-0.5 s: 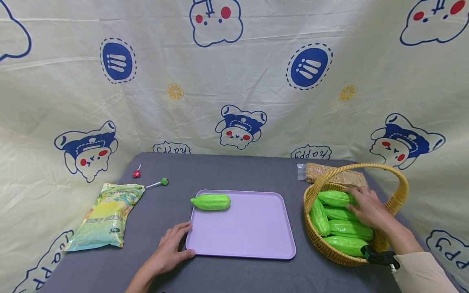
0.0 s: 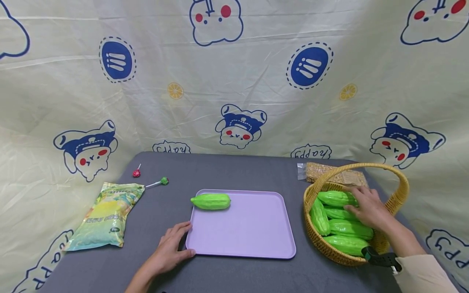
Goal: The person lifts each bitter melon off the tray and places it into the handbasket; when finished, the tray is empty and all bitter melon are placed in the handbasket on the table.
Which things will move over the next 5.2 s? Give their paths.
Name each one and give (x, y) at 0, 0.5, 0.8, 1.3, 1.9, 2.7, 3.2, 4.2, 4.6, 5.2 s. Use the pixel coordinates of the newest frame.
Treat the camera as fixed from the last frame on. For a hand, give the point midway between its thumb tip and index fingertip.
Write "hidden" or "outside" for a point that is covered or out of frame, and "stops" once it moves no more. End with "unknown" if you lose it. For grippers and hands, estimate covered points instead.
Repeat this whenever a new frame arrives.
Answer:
right hand: (348, 196) (348, 199) (340, 206) (315, 216) (279, 215) (247, 207) (232, 204) (225, 200) stops

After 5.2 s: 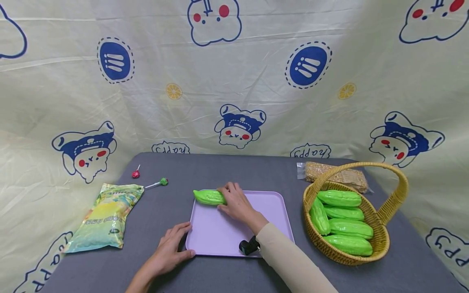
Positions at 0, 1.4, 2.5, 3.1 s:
green bitter melon: (213, 197) (241, 200) (304, 208) (339, 211)
right hand: (226, 197) (255, 200) (319, 208) (355, 214)

